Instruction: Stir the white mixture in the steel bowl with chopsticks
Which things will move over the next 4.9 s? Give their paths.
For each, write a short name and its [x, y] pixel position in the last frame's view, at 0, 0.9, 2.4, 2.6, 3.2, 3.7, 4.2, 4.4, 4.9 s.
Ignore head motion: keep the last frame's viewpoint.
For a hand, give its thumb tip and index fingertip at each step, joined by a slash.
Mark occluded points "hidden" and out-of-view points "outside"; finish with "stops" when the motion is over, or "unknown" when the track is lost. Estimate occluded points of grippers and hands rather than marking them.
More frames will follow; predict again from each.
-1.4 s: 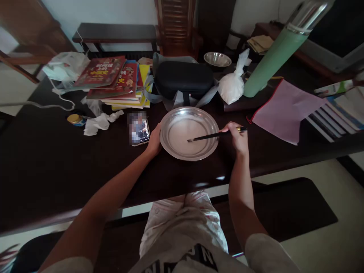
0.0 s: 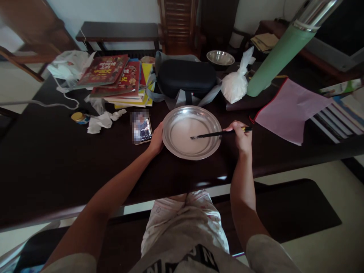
pair of black chopsticks: [221, 133] [213, 132] [214, 133] [221, 133] [215, 131] [222, 130] [220, 134] [221, 129] [222, 133]
right hand: [231, 121]/[225, 131] [224, 125]/[220, 131] [225, 125]/[220, 132] [230, 121]/[225, 130] [225, 124]/[221, 130] [233, 120]/[227, 129] stops

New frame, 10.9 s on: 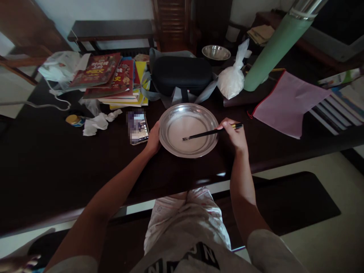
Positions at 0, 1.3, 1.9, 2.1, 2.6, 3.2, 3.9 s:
pair of black chopsticks: [213, 132] [212, 128] [219, 130] [212, 128] [219, 127] [211, 130] [213, 131]
right hand: [222, 122]/[218, 129] [223, 120]/[219, 128] [228, 117]/[223, 127] [223, 120]/[220, 128] [228, 117]/[223, 126] [223, 121]/[218, 128] [223, 121]/[219, 127]

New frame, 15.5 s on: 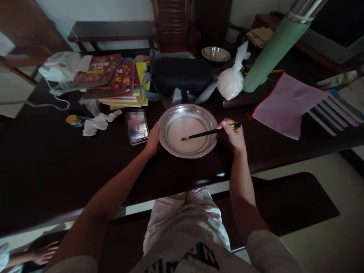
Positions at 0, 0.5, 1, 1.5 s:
pair of black chopsticks: [212, 133] [213, 128] [219, 130] [214, 131]

